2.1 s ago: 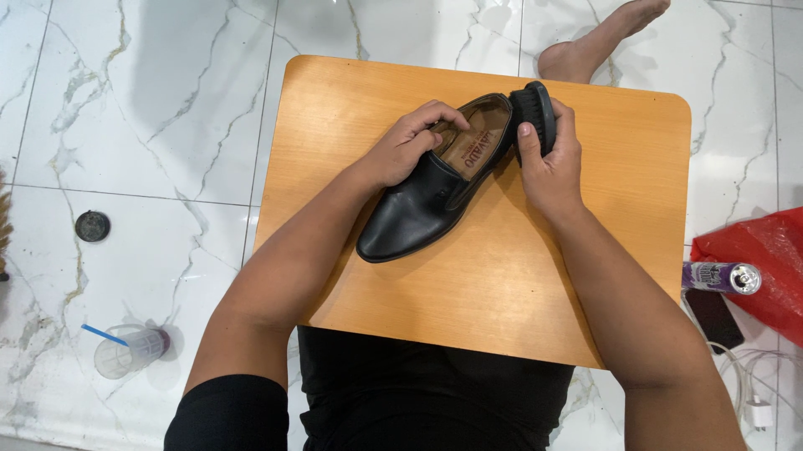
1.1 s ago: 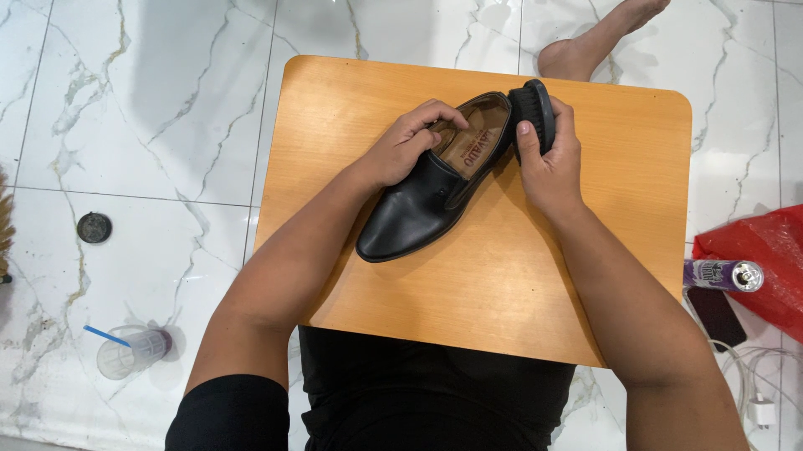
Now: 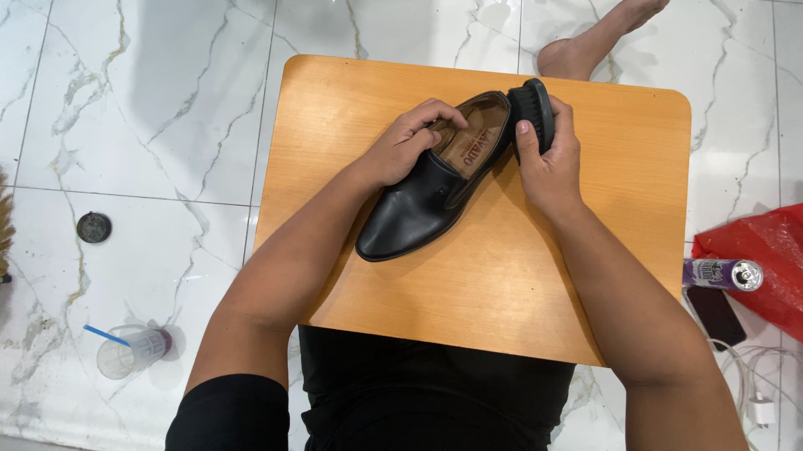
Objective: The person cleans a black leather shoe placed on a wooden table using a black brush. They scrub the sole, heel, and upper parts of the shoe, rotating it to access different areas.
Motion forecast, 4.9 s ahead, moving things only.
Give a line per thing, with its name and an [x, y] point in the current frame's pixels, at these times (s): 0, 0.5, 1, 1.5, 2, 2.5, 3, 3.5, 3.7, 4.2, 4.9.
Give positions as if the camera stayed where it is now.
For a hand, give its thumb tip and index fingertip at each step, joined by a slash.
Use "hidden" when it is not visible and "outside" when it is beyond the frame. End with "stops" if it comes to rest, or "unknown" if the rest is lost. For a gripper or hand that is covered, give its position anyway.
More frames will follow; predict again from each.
black shoe brush: [536, 118] [535, 118] [534, 118] [534, 119] [534, 119] [533, 121] [528, 121] [469, 192] [452, 211] [486, 168] [504, 149]
left hand: [435, 141]/[463, 128] [434, 141]/[464, 129] [435, 142]/[463, 129] [434, 140]/[465, 127] [435, 141]/[465, 128] [435, 140]/[465, 126] [435, 146]/[466, 129] [444, 143]/[471, 138] [446, 141]/[472, 138] [454, 170]/[459, 146] [461, 172]/[444, 168]
right hand: [524, 118]/[531, 101] [524, 118]/[531, 101] [523, 119]/[531, 101] [524, 119]/[529, 101] [523, 120]/[530, 102] [512, 128]/[531, 101] [523, 138]/[533, 94] [453, 214]/[459, 168] [438, 232]/[437, 197] [470, 183]/[477, 140] [487, 162]/[504, 117]

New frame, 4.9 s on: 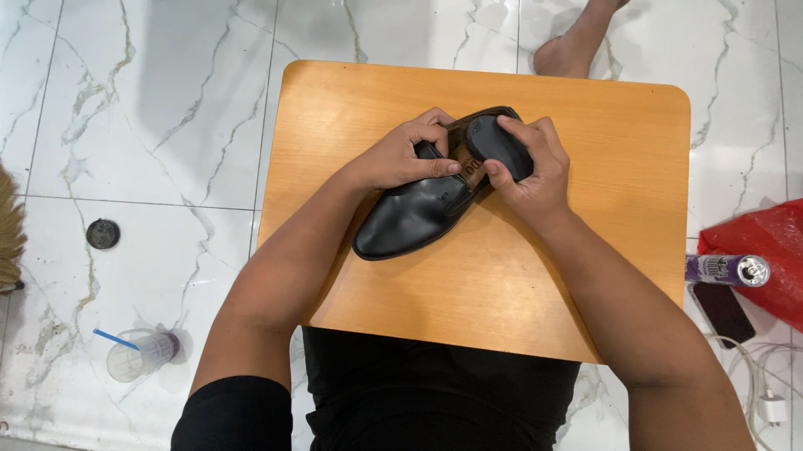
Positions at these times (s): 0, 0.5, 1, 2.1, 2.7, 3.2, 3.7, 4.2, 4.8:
black shoe brush: [499, 148] [498, 148] [459, 211] [473, 181] [448, 213] [447, 214] [460, 200] [472, 182] [473, 183]
left hand: [457, 172]/[441, 168] [457, 174]/[453, 163] [456, 171]/[445, 168] [460, 147]/[444, 150] stops
right hand: [483, 161]/[498, 116] [483, 160]/[498, 116] [447, 228]/[448, 189] [460, 199]/[463, 163] [439, 226]/[435, 194] [439, 228]/[434, 195] [451, 212]/[450, 179] [457, 201]/[461, 161] [455, 203]/[457, 166]

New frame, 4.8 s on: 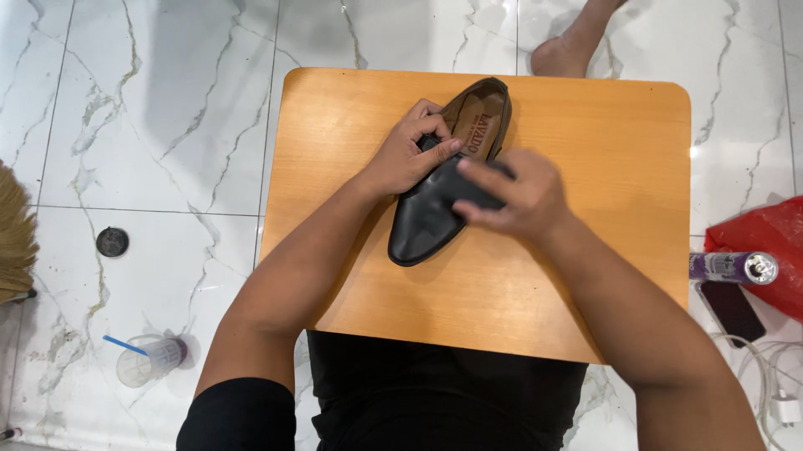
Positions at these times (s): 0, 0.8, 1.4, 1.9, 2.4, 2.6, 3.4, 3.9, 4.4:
black shoe brush: [476, 184] [473, 188] [470, 190] [470, 190] [490, 177] [467, 200] [480, 189] [481, 187] [485, 185]
left hand: [460, 144]/[445, 152] [460, 143]/[446, 153] [459, 146]/[446, 154] [460, 145]/[446, 153] [461, 145]/[438, 157] [459, 143]/[435, 157] outside unknown
right hand: [458, 204]/[459, 167] [459, 209]/[459, 173] [458, 208]/[455, 171] [457, 210]/[456, 172] [473, 196]/[475, 157] [458, 214]/[456, 183] [465, 204]/[475, 166] stops

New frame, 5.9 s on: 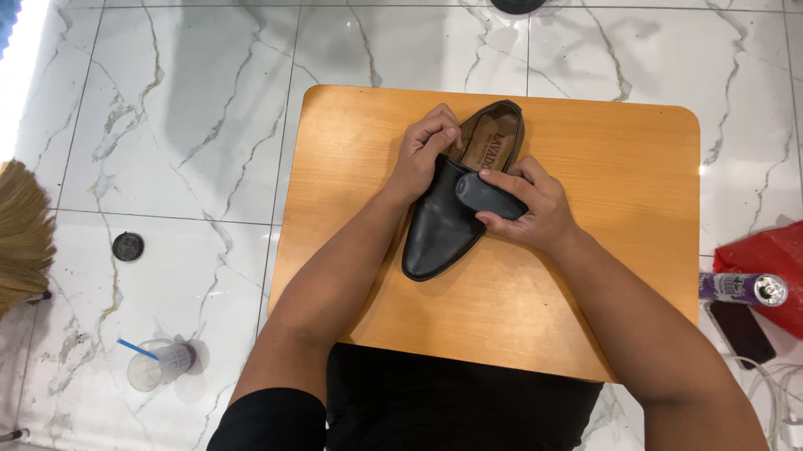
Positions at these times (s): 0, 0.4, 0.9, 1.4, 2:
left hand: [454, 126]/[459, 151] [449, 116]/[448, 153] [469, 130]/[444, 166] [467, 128]/[442, 164] [462, 139]/[442, 159]

